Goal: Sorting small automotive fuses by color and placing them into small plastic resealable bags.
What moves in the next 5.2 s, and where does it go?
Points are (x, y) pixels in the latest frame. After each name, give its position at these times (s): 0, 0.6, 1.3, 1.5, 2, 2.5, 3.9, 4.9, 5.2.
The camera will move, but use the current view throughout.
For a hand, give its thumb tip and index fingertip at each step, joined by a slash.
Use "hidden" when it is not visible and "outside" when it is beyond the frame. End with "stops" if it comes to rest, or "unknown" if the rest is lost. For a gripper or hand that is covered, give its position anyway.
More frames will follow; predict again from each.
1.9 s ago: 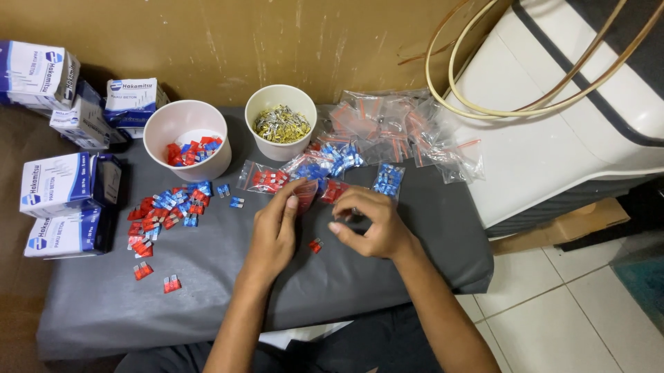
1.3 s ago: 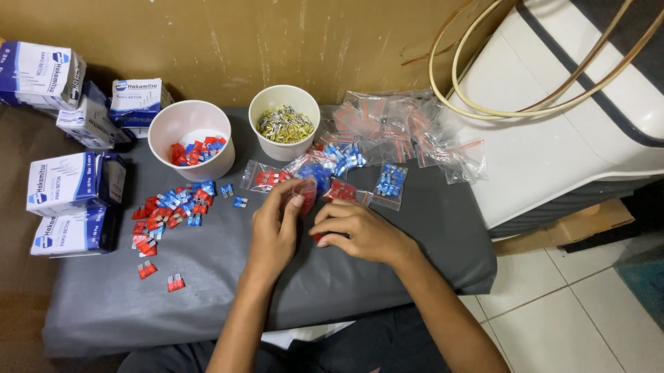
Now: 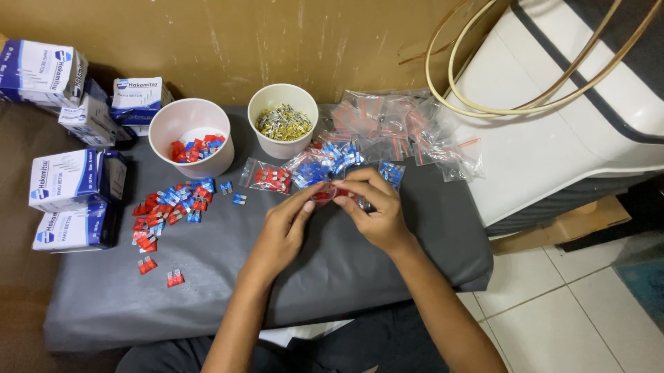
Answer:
clear zip bag of red fuses: (325, 194) (319, 204) (324, 206) (326, 210) (325, 213) (324, 206) (333, 193) (375, 149) (374, 143)
left hand: (311, 203)/(324, 181) (332, 216)/(326, 185) (318, 202)/(325, 202) (317, 204)/(322, 207) (323, 208)/(323, 211) (319, 204)/(316, 199) (323, 184)/(323, 180) (376, 163)/(376, 148) (372, 160)/(378, 149)
right hand: (334, 195)/(333, 184) (334, 195)/(338, 189) (332, 199)/(338, 190) (335, 199)/(338, 189) (326, 206)/(328, 191) (331, 202)/(336, 188) (338, 199)/(346, 172) (378, 173)/(379, 156) (382, 176)/(377, 154)

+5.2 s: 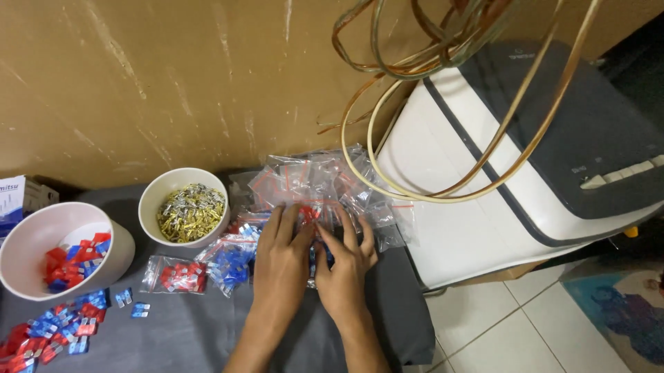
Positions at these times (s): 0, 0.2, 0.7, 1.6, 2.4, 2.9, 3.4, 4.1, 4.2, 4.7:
red blade fuse: outside outside outside hidden outside outside (251, 346) (287, 335) stops
red blade fuse: outside outside outside hidden outside outside (272, 329) (298, 329) (297, 337) (297, 337)
left hand: (305, 237)/(310, 225) (310, 243)/(314, 229) (280, 290)/(275, 271) outside outside outside (259, 336)/(258, 328) (283, 331)/(283, 312) (251, 334)/(253, 320) outside
right hand: (321, 248)/(313, 225) (326, 249)/(312, 230) (295, 259)/(287, 252) outside outside (123, 357)/(121, 354) (285, 325)/(282, 320) (301, 321)/(299, 305) (273, 324)/(270, 308) outside/(50, 367)

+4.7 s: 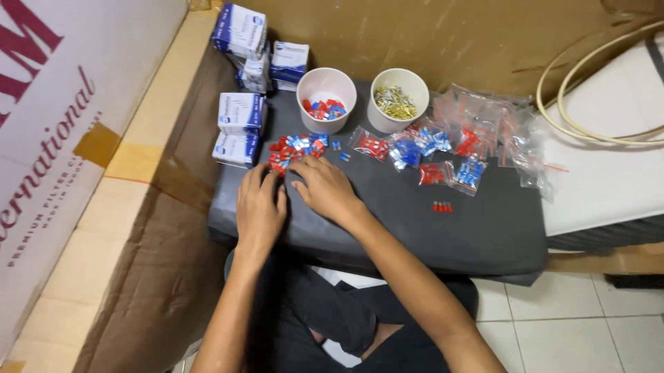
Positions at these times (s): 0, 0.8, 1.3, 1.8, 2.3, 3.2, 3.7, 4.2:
red blade fuse: hidden (285, 178) (289, 178) (312, 186) (379, 193) (409, 202) (427, 206) (427, 206)
red blade fuse: hidden hidden (310, 182) (319, 186) (384, 193) (416, 198) (434, 201) (434, 201)
left hand: (280, 190)/(278, 173) (289, 185)/(278, 176) (293, 187)/(283, 175) (315, 192)/(313, 189) (379, 200)/(377, 193) (391, 194)/(399, 184) (285, 175)/(289, 158) (280, 173)/(283, 150)
right hand: (295, 183)/(290, 168) (293, 169)/(291, 171) (317, 187)/(315, 177) (322, 187)/(323, 188) (385, 197)/(386, 195) (415, 198)/(414, 188) (318, 182)/(312, 173) (304, 169)/(296, 162)

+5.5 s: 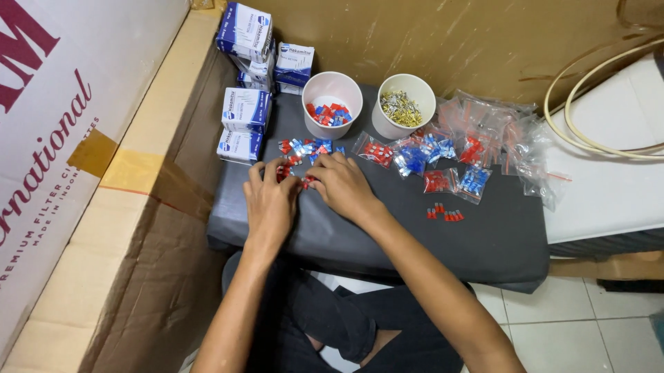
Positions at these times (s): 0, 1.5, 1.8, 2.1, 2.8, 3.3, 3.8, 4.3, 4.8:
red blade fuse: hidden (376, 207) (411, 213) (419, 214) stops
red blade fuse: (308, 182) (383, 207) (417, 214) (425, 216) stops
red blade fuse: hidden hidden hidden hidden hidden (278, 179) (300, 186) (302, 190) (352, 197)
red blade fuse: hidden hidden hidden hidden hidden (284, 171) (301, 181) (316, 190) (359, 198)
left hand: (300, 191)/(297, 189) (372, 216)/(371, 211) (406, 221)/(404, 215) (410, 219)/(409, 209) (282, 192)/(285, 180) (277, 188)/(275, 181) (294, 189)/(299, 190) (300, 195)/(299, 192) (347, 203)/(347, 197)
right hand: (314, 185)/(311, 179) (387, 212)/(382, 209) (419, 220)/(415, 209) (424, 222)/(420, 210) (307, 197)/(301, 186) (290, 180)/(286, 174) (327, 185)/(314, 189) (319, 192)/(316, 188) (358, 199)/(357, 200)

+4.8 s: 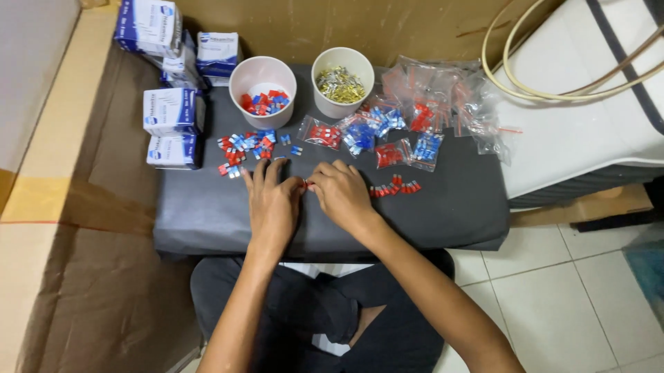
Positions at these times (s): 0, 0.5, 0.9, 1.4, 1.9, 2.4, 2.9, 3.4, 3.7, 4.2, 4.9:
red blade fuse: (304, 185) (371, 188) (365, 189) (390, 202) (390, 202) (390, 202) (390, 202) (390, 202) (390, 202) hidden hidden
red blade fuse: (311, 185) (377, 191) (372, 191) (398, 200) (398, 200) (398, 200) (398, 200) (398, 200) (398, 200) hidden hidden
red blade fuse: hidden hidden hidden hidden hidden (236, 171) (266, 181) (272, 182) (289, 186) (361, 188) hidden
red blade fuse: hidden hidden hidden hidden hidden (257, 166) (272, 177) (283, 181) (302, 184) (368, 191) hidden
left hand: (302, 192)/(301, 186) (369, 192)/(369, 187) (361, 194)/(362, 182) (255, 173)/(247, 163) (226, 178)/(224, 160) (240, 175)/(229, 164) (270, 184)/(262, 178) (272, 191)/(270, 186) (287, 193)/(288, 187) (354, 192)/(361, 187) (376, 202)/(377, 184)
right hand: (312, 186)/(312, 187) (377, 196)/(377, 191) (374, 198)/(372, 189) (284, 191)/(279, 178) (246, 168)/(234, 159) (257, 174)/(251, 161) (288, 179)/(276, 176) (288, 185)/(285, 182) (303, 190)/(304, 186) (367, 198)/(371, 192) (394, 198)/(390, 177)

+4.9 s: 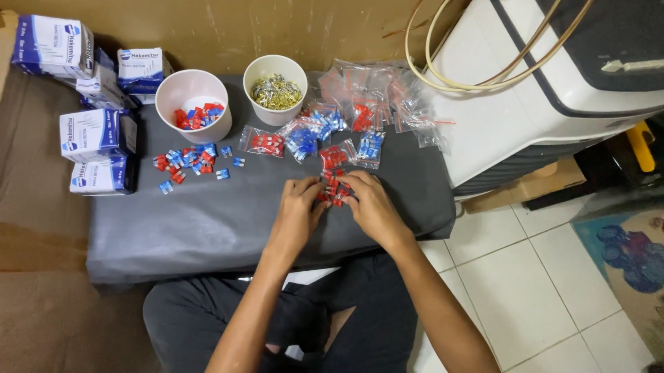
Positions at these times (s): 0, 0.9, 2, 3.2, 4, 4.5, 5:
small clear zip bag: hidden hidden hidden (301, 176) (309, 196) stops
left hand: (328, 205)/(326, 187) (342, 190)/(341, 173) (364, 109)/(361, 89) (306, 179)/(289, 154) (321, 204)/(317, 168) (325, 210)/(321, 174) (322, 208)/(322, 179)
right hand: (344, 199)/(337, 179) (354, 182)/(345, 168) (381, 116)/(369, 94) (315, 192)/(309, 174) (325, 205)/(318, 201) (329, 198)/(326, 200) (342, 204)/(321, 199)

